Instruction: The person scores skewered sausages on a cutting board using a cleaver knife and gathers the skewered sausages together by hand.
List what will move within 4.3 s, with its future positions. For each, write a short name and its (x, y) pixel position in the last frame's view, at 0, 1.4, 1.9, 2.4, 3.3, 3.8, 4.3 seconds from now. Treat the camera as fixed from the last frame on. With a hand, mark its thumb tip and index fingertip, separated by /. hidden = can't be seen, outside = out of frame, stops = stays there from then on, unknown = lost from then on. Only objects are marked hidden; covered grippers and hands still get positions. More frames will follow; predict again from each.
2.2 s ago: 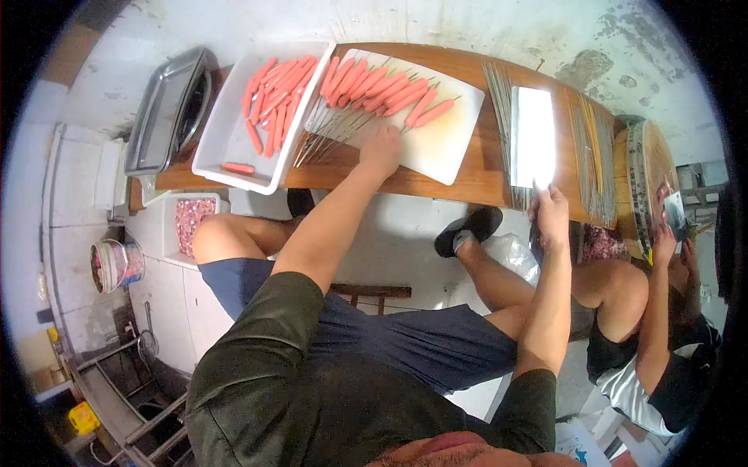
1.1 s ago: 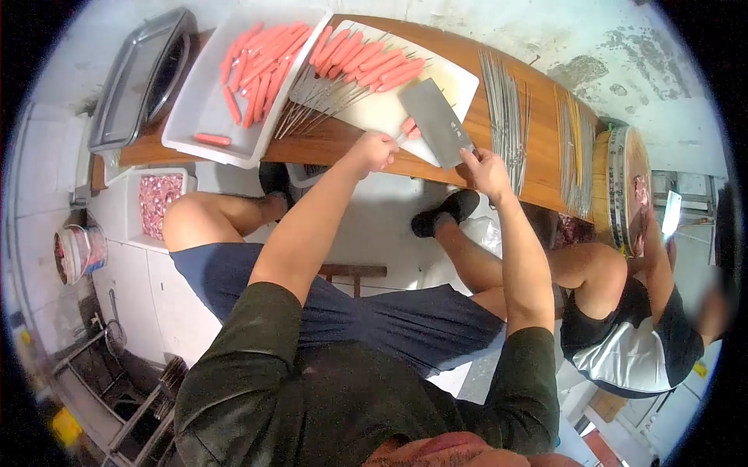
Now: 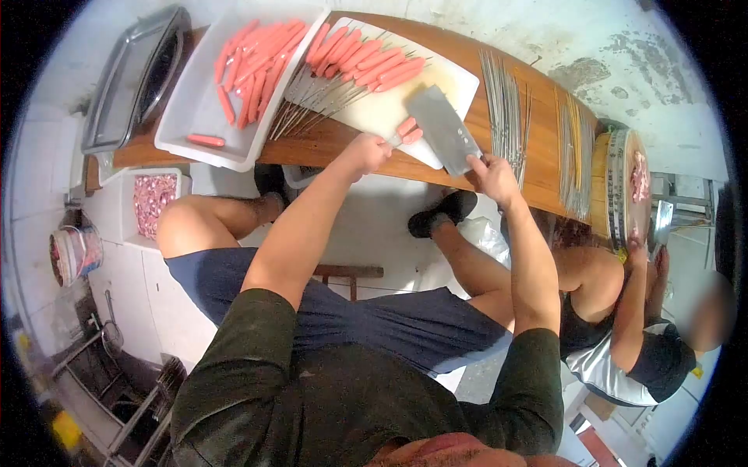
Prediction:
steel cleaver: (444, 132) (466, 124) (459, 112) (497, 131) (439, 125) (431, 118) (438, 120)
right hand: (470, 157)/(475, 167) (490, 152)/(494, 168) (480, 139)/(488, 152) (509, 161)/(508, 179) (463, 155)/(467, 172) (455, 146)/(463, 161) (464, 148)/(471, 162)

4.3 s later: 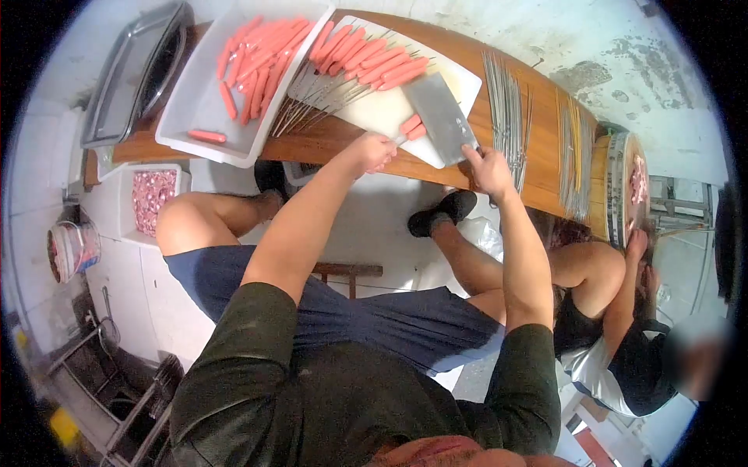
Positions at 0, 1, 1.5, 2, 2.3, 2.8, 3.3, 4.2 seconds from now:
steel cleaver: (441, 120) (448, 113) (458, 115) (460, 106) (463, 113) (517, 127) (531, 149) (542, 149)
pair of skewered sausages: (414, 127) (416, 123) (419, 122) (421, 121) (422, 120) (416, 96) hidden hidden
left hand: (396, 146)/(393, 154) (390, 147)/(386, 154) (389, 146)/(385, 154) (390, 145)/(386, 154) (390, 145)/(386, 154) (373, 126)/(370, 132) (322, 73)/(319, 65) (368, 95)/(363, 94)
right hand: (466, 148)/(472, 162) (472, 139)/(480, 149) (478, 143)/(486, 153) (482, 132)/(489, 144) (482, 141)/(489, 153) (520, 163)/(518, 181) (536, 190)/(529, 205) (542, 190)/(535, 206)

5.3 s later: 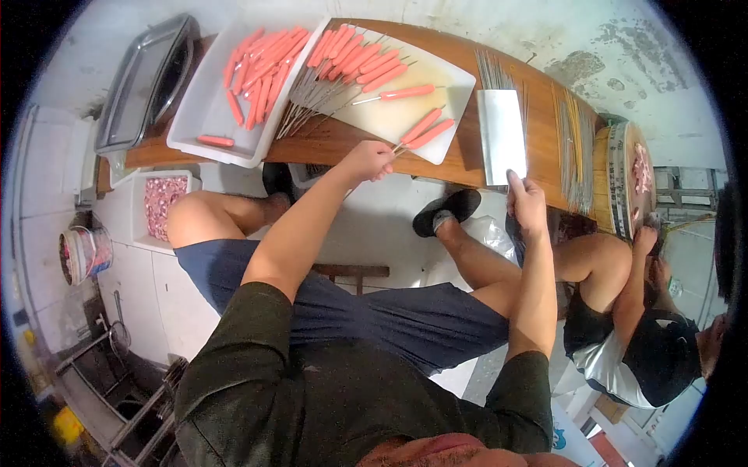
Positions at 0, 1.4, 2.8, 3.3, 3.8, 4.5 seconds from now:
steel cleaver: (503, 138) (440, 127) (460, 121) (481, 121) (475, 140) (476, 132)
right hand: (511, 173)/(513, 193) (463, 155)/(471, 164) (480, 148)/(487, 162) (497, 149)/(499, 165) (494, 167)/(500, 182) (491, 163)/(496, 184)

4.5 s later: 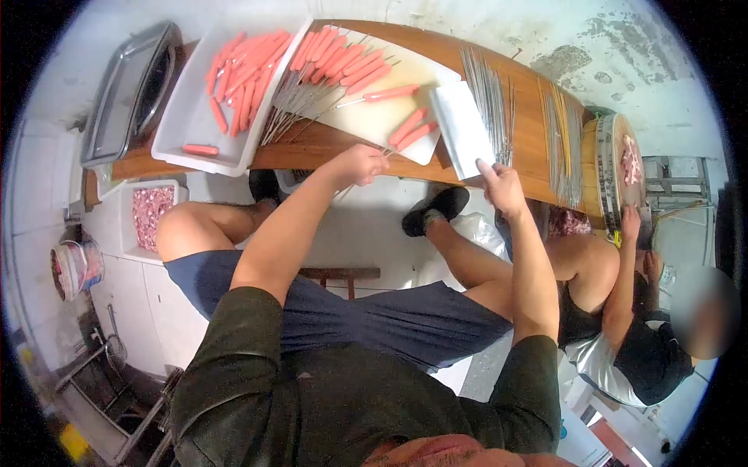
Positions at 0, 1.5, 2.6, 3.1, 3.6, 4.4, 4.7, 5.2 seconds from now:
steel cleaver: (463, 131) (432, 127) (441, 120) (447, 116) (481, 126) (507, 136) stops
pair of skewered sausages: (410, 131) (401, 134) (403, 129) (405, 127) (404, 124) (312, 47) hidden hidden
left hand: (383, 167)/(384, 164) (379, 157)/(378, 165) (375, 156)/(372, 164) (375, 155)/(371, 164) (372, 153)/(371, 160) (310, 81)/(309, 75) (346, 110)/(344, 104) (361, 118)/(356, 116)
right hand: (479, 163)/(485, 183) (455, 153)/(464, 164) (461, 148)/(468, 162) (470, 142)/(478, 156) (491, 157)/(493, 174) (514, 175)/(513, 192) stops

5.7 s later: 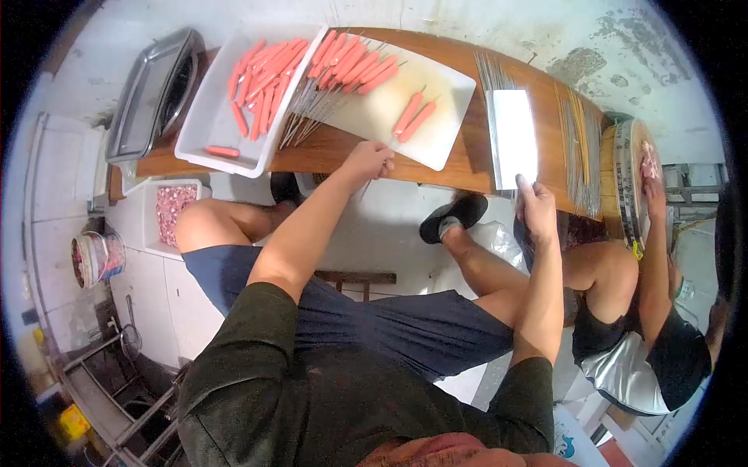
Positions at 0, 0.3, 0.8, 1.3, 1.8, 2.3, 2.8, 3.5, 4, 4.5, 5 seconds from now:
steel cleaver: (513, 140) (485, 141) (432, 133) (424, 134) (433, 151) (440, 147) (446, 138) (446, 116) (466, 116) (457, 129) (490, 131)
pair of skewered sausages: (413, 118) (417, 128) (407, 142) (401, 145) (402, 144) (404, 141) (406, 138) (410, 132) stops
left hand: (392, 152)/(391, 158) (392, 159)/(393, 168) (393, 161)/(394, 170) (392, 161)/(392, 170) (391, 159)/(391, 167) (391, 159)/(389, 166) (390, 157)/(388, 166) (387, 157)/(385, 165) (387, 156)/(385, 165) (386, 158)/(383, 165) (381, 161)/(375, 158)
right hand: (520, 176)/(522, 197) (499, 176)/(505, 197) (454, 162)/(465, 177) (447, 159)/(460, 172) (457, 177)/(470, 185) (465, 173)/(476, 183) (468, 161)/(480, 172) (467, 140)/(478, 153) (484, 143)/(493, 160) (476, 156)/(488, 168) (501, 163)/(506, 184)

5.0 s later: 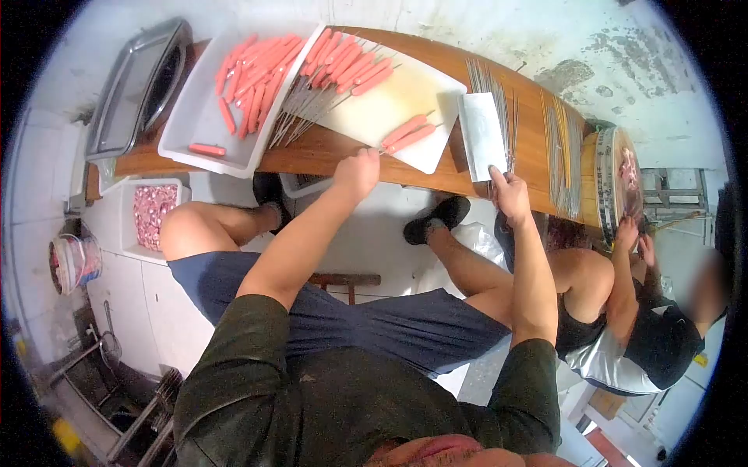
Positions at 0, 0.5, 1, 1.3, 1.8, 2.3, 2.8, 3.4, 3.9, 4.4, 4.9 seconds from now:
steel cleaver: (483, 138) (421, 134) (413, 130) (424, 139) (433, 134) (434, 137) (439, 131) (438, 110) (488, 128) (500, 142) (508, 144)
pair of skewered sausages: (408, 133) (398, 142) (393, 142) (395, 140) (398, 136) (397, 137) (400, 135) (404, 129) (405, 129) (327, 46) hidden
left hand: (373, 164)/(367, 160) (388, 160)/(387, 169) (383, 158)/(383, 167) (383, 159)/(382, 167) (382, 160)/(378, 166) (381, 159)/(378, 165) (381, 159)/(376, 165) (378, 158)/(377, 165) (378, 162)/(374, 166) (316, 78)/(311, 72) (341, 109)/(337, 108)
right hand: (492, 168)/(495, 188) (444, 162)/(452, 179) (435, 155)/(446, 172) (447, 166)/(455, 179) (454, 159)/(464, 171) (459, 160)/(467, 172) (463, 155)/(473, 166) (460, 135)/(471, 143) (498, 157)/(500, 175) (514, 183)/(511, 199) (520, 186)/(516, 202)

